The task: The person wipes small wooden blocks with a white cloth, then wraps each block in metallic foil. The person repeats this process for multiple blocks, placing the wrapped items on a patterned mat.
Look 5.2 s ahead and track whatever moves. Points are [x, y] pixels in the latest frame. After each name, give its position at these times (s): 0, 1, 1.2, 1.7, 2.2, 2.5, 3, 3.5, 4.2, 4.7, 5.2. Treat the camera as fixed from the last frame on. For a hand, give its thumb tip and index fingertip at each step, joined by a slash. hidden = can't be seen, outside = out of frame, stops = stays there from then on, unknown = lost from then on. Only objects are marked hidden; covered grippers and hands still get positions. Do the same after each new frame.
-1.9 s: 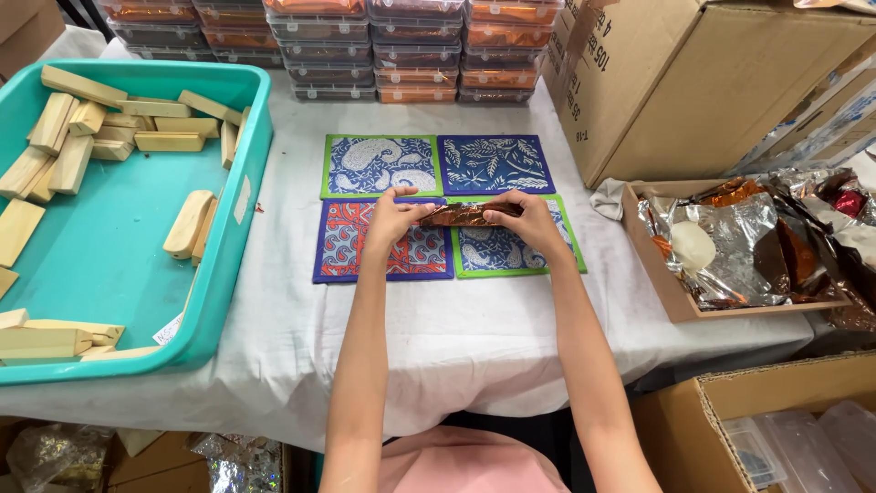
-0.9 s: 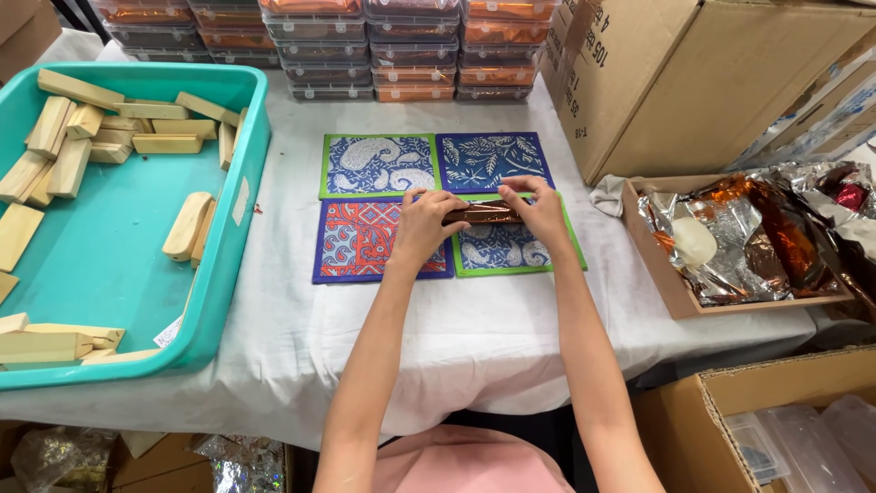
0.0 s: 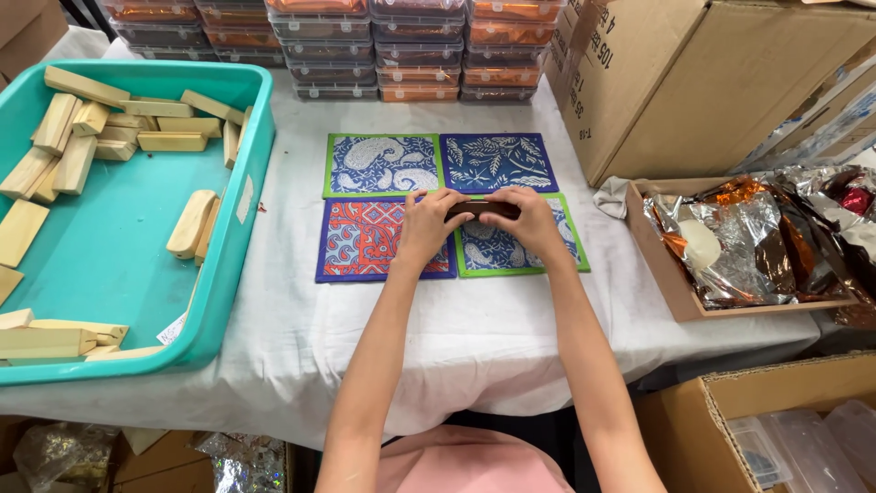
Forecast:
copper foil-wrapped block: [482, 210] [482, 205] [475, 208] [476, 183] [490, 175] [487, 175] [525, 160] [473, 213] [492, 232] [487, 235] [340, 118]
left hand: [471, 216]/[467, 200] [469, 228]/[463, 199] [469, 230]/[463, 201] [467, 217]/[454, 194] [469, 195]/[477, 192] [471, 195]/[479, 196] [493, 246]/[482, 238] [452, 185]/[457, 180] [473, 210]/[460, 177] [466, 251]/[460, 227] [339, 145]/[316, 130]
right hand: [488, 212]/[491, 191] [516, 188]/[533, 160] [499, 187]/[499, 177] [531, 172]/[535, 159] [498, 188]/[480, 184] [499, 186]/[485, 185] [539, 169]/[505, 164] [488, 204]/[467, 213] [490, 220]/[486, 220] [489, 210]/[476, 219] [481, 185]/[482, 181]

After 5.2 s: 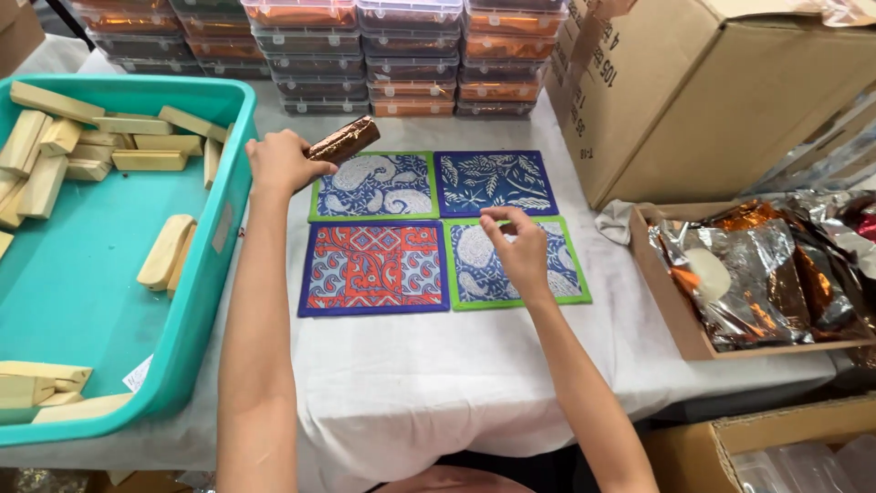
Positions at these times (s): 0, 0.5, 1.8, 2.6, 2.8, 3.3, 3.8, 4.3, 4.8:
white cloth: [615, 222] [615, 222] [615, 222] [615, 222] [607, 207] [502, 228] [496, 227] [514, 230] [504, 241]
left hand: [337, 172]/[314, 156] [341, 171]/[316, 158] [440, 179]/[420, 135] [487, 240]/[484, 220] [485, 239]/[483, 219] [476, 218]/[474, 211] [457, 205]/[484, 207] [496, 236]/[471, 203] [498, 270]/[487, 257]
right hand: [483, 218]/[485, 213] [454, 244]/[452, 231] [465, 236]/[468, 224] [618, 218]/[618, 213] [617, 203]/[618, 203] [518, 206]/[514, 196] [484, 240]/[486, 213] [517, 232]/[511, 215] [527, 215]/[550, 191]

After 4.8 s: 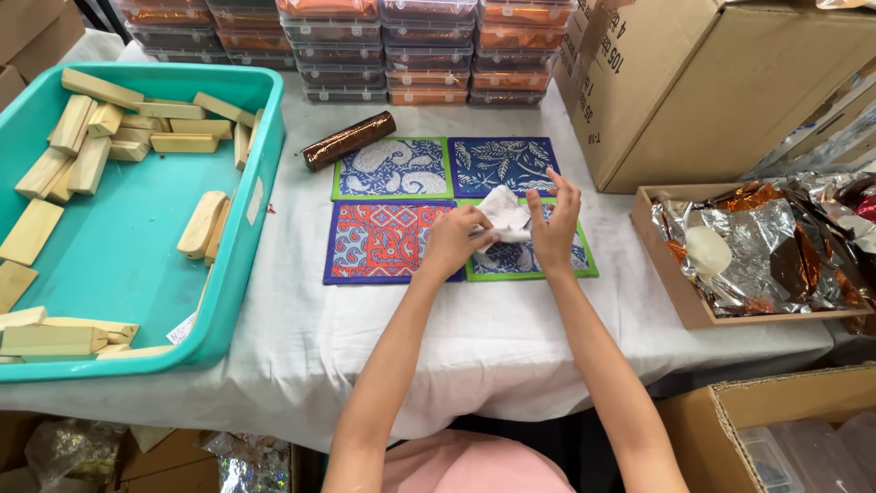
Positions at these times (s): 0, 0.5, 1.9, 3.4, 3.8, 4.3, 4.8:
white cloth: [504, 215] [498, 220] [483, 167] [493, 190] [494, 191] [493, 192] [502, 191]
left hand: [499, 243]/[488, 231] [494, 227]/[488, 220] [534, 188]/[513, 177] [196, 126]/[218, 99] [182, 128]/[205, 97] [183, 130]/[190, 119] [187, 148]/[184, 121]
right hand: [526, 189]/[548, 168] [526, 188]/[531, 177] [520, 164]/[485, 161] [524, 182]/[501, 178] [528, 182]/[503, 177] [527, 181]/[503, 175] [533, 182]/[510, 177]

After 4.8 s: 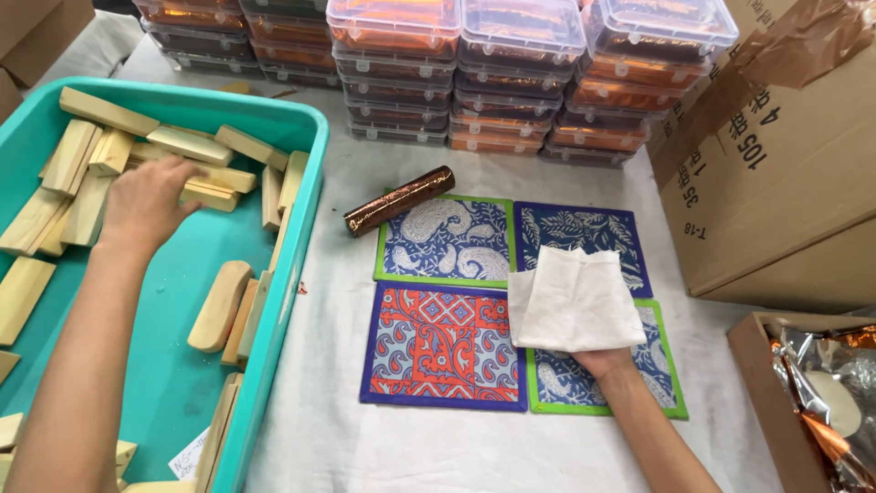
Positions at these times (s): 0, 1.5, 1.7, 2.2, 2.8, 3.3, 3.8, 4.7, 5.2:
white cloth: [575, 300] [593, 288] [617, 292] [633, 278] [587, 288] [572, 302] [560, 315] [582, 290] [562, 312]
small wooden block: [219, 177] [457, 256] [511, 314] [532, 291] [586, 318] [577, 320] [543, 298] [589, 343] [583, 281]
small wooden block: [205, 196] [460, 296] [578, 364] stops
left hand: [202, 209]/[201, 176] [460, 302]/[451, 247] [509, 324]/[507, 299] [533, 299]/[521, 280] [590, 369]/[580, 343] [586, 359]/[557, 303] [551, 323]/[532, 277] [603, 388]/[559, 291] [566, 350]/[535, 286]
right hand: [612, 290]/[580, 274] [638, 275]/[605, 255] [674, 277]/[636, 256] [689, 278]/[648, 255] [612, 281]/[593, 266] [610, 289]/[580, 275] [583, 296]/[559, 289] [630, 286]/[586, 266] [591, 295]/[575, 271]

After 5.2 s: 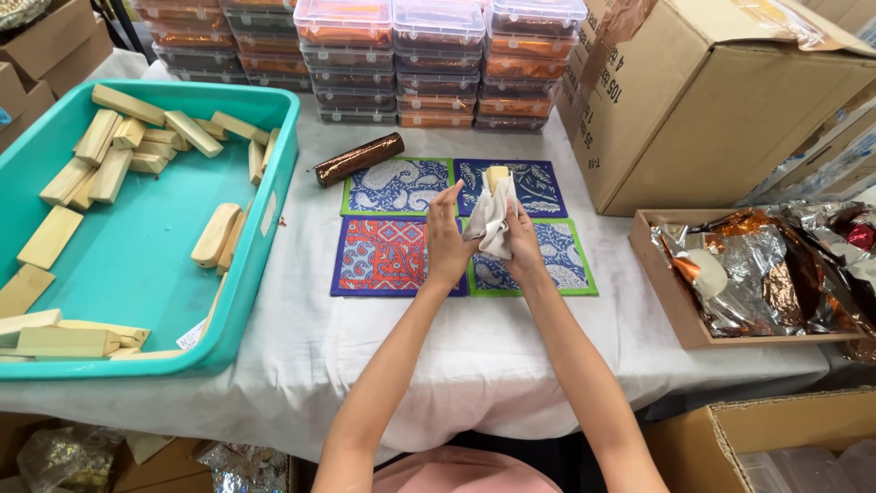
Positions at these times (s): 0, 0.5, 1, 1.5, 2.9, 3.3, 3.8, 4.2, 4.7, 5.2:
white cloth: [491, 219] [502, 220] [514, 202] [503, 202] [487, 223] [495, 230] [526, 209] [511, 207] [509, 202] [476, 233]
small wooden block: [498, 183] [481, 217] [513, 237] [510, 232] [467, 204] [486, 208] [523, 247] [516, 233] [500, 218] [462, 202]
left hand: [491, 237]/[458, 182] [468, 205]/[478, 198] [515, 258]/[468, 182] [514, 251]/[472, 183] [451, 199]/[435, 184] [476, 205]/[475, 194] [513, 265]/[516, 235] [515, 257]/[482, 184] [505, 232]/[474, 182] [449, 196]/[451, 193]
right hand: [509, 199]/[498, 187] [514, 197]/[506, 204] [549, 196]/[522, 188] [533, 190]/[512, 182] [504, 200]/[496, 199] [502, 200]/[490, 206] [557, 198]/[533, 194] [545, 198]/[517, 188] [536, 197]/[507, 186] [489, 207]/[476, 214]

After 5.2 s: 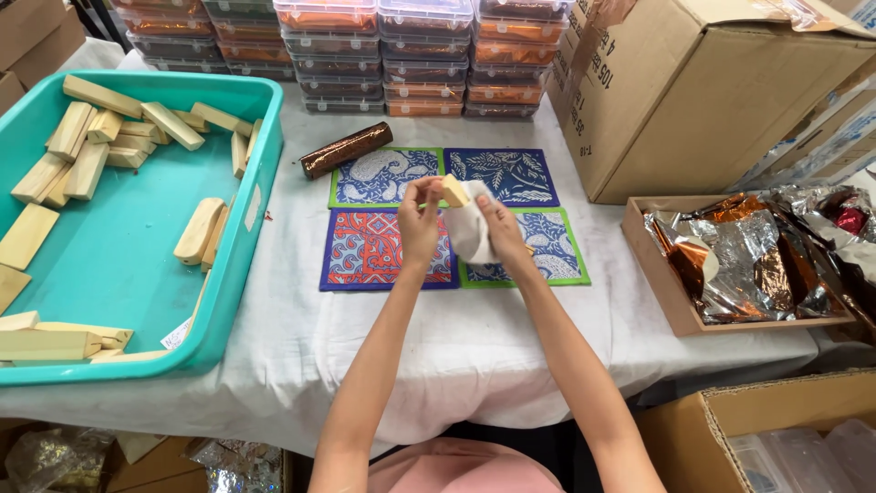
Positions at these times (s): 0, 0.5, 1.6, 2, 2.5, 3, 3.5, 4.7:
white cloth: [471, 223] [537, 204] [494, 210] [547, 204] [565, 186] [582, 195] [519, 204] [492, 236]
small wooden block: [456, 192] [517, 243] [477, 221] [539, 225] [460, 199] stops
small wooden block: [489, 237] [489, 237] [489, 237] [489, 237] [489, 237] [498, 226] [471, 249] [471, 249]
left hand: [442, 185]/[444, 182] [509, 248]/[512, 229] [481, 207]/[479, 192] [529, 257]/[540, 234] [468, 220]/[472, 200] [491, 244]/[485, 224] [474, 204]/[467, 208] [449, 189]/[451, 183]
right hand: [483, 197]/[470, 203] [563, 181]/[545, 182] [498, 190]/[498, 206] [581, 191]/[559, 190] [599, 190]/[579, 177] [605, 195]/[588, 177] [564, 185]/[527, 169] [499, 211]/[492, 188]

